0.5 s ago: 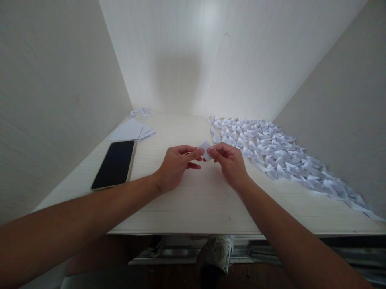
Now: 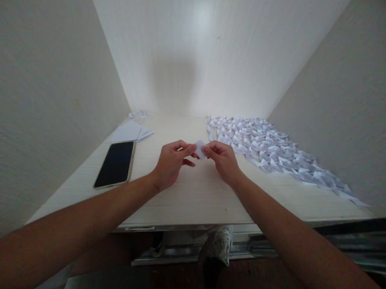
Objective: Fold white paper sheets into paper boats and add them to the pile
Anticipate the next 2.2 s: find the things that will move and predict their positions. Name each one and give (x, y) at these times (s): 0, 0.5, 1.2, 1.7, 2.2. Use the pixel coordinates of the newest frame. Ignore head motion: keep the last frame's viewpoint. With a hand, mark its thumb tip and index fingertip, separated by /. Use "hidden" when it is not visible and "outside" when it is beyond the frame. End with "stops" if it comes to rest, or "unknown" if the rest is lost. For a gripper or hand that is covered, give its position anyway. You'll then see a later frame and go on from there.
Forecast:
folded white paper: (200, 149) (230, 212) hidden (266, 181) (227, 172)
left hand: (202, 145)/(195, 150) (251, 214)/(216, 203) unknown
right hand: (201, 146)/(204, 153) (227, 212)/(230, 208) unknown

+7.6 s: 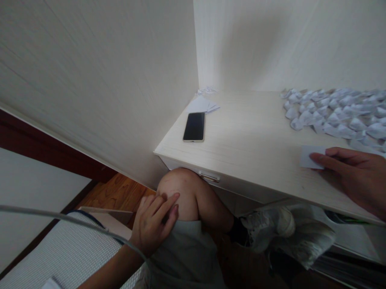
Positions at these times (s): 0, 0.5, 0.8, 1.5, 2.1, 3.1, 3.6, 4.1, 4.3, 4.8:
folded white paper: hidden hidden (312, 148) (302, 137) (304, 142) (303, 145) (307, 148) (303, 148) (301, 149) (282, 157)
left hand: (174, 205)/(178, 194) (178, 185)/(183, 177) (265, 147)/(284, 138) (295, 144)/(303, 139) (297, 143)/(302, 143) (300, 141)/(307, 134) (307, 143)/(310, 137) (305, 142)/(303, 137) (304, 145)/(305, 139) (279, 149)/(277, 147)

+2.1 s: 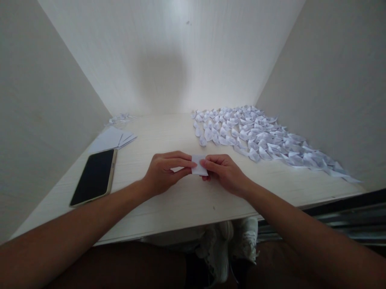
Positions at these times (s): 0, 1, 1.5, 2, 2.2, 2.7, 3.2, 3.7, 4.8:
folded white paper: (199, 165) (197, 169) (198, 172) (197, 172) (198, 172) (194, 178) (191, 179) (193, 180) (195, 180)
left hand: (194, 167)/(198, 166) (195, 165)/(199, 156) (197, 167)/(199, 160) (197, 167)/(197, 159) (197, 168)/(199, 162) (189, 171)/(189, 169) (190, 171)/(188, 168) (187, 175)/(193, 178) (191, 177)/(194, 180)
right hand: (199, 161)/(202, 173) (204, 159)/(200, 167) (207, 162)/(203, 169) (204, 163)/(203, 168) (199, 169)/(199, 162) (201, 174)/(200, 174) (198, 183)/(197, 178) (197, 183)/(196, 177) (197, 182)/(194, 174)

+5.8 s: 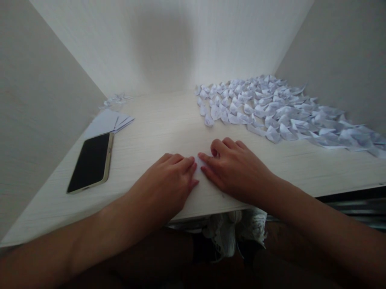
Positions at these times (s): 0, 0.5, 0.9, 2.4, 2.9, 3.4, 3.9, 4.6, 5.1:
folded white paper: (198, 163) (198, 164) (205, 162) (201, 166) (200, 165) (200, 165) (199, 166) (206, 170) (201, 167)
left hand: (198, 178)/(197, 169) (199, 173)/(194, 168) (204, 185)/(201, 173) (196, 177)/(201, 169) (194, 180)/(202, 170) (193, 186)/(204, 172) (202, 189)/(202, 167) (201, 178)/(204, 168) (201, 165)/(198, 159)
right hand: (204, 165)/(202, 159) (205, 166)/(203, 160) (205, 165)/(205, 146) (209, 167)/(201, 167) (207, 169)/(200, 168) (206, 168)/(198, 168) (212, 177)/(197, 166) (214, 194)/(209, 175) (212, 193)/(209, 172)

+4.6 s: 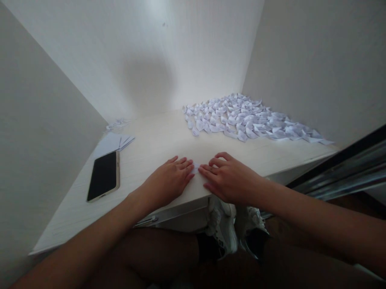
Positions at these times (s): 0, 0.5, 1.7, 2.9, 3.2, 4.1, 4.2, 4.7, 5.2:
folded white paper: (196, 168) (193, 166) (200, 145) (197, 148) stops
left hand: (193, 174)/(196, 167) (192, 165)/(190, 161) (203, 150)/(197, 145) (203, 149)/(195, 148) (200, 150)/(196, 147) (199, 152)/(198, 149) (200, 151)/(198, 150) (203, 151)/(199, 153) (198, 149)/(196, 153)
right hand: (204, 184)/(199, 171) (202, 183)/(199, 169) (203, 150)/(203, 142) (197, 150)/(201, 146) (200, 151)/(196, 147) (201, 149)/(202, 151) (201, 150)/(202, 151) (198, 152)/(202, 154) (200, 154)/(203, 151)

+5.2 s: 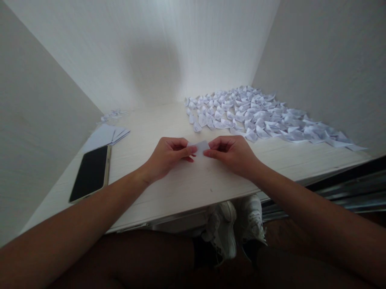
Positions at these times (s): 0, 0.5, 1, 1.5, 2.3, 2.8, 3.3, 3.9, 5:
folded white paper: (200, 148) (201, 141) (194, 135) (196, 139) (198, 142) (197, 146) (202, 146) (202, 141) (201, 135)
left hand: (199, 149)/(196, 153) (197, 142)/(194, 149) (191, 135)/(184, 132) (189, 137)/(190, 137) (192, 141)/(188, 146) (194, 147)/(189, 149) (196, 160)/(199, 148) (195, 149)/(195, 144) (195, 140)/(189, 140)
right hand: (201, 154)/(205, 151) (207, 141)/(208, 143) (201, 134)/(204, 135) (203, 135)/(208, 138) (206, 131)/(206, 138) (200, 145)/(206, 141) (205, 145)/(213, 141) (214, 141)/(214, 137) (206, 141)/(213, 133)

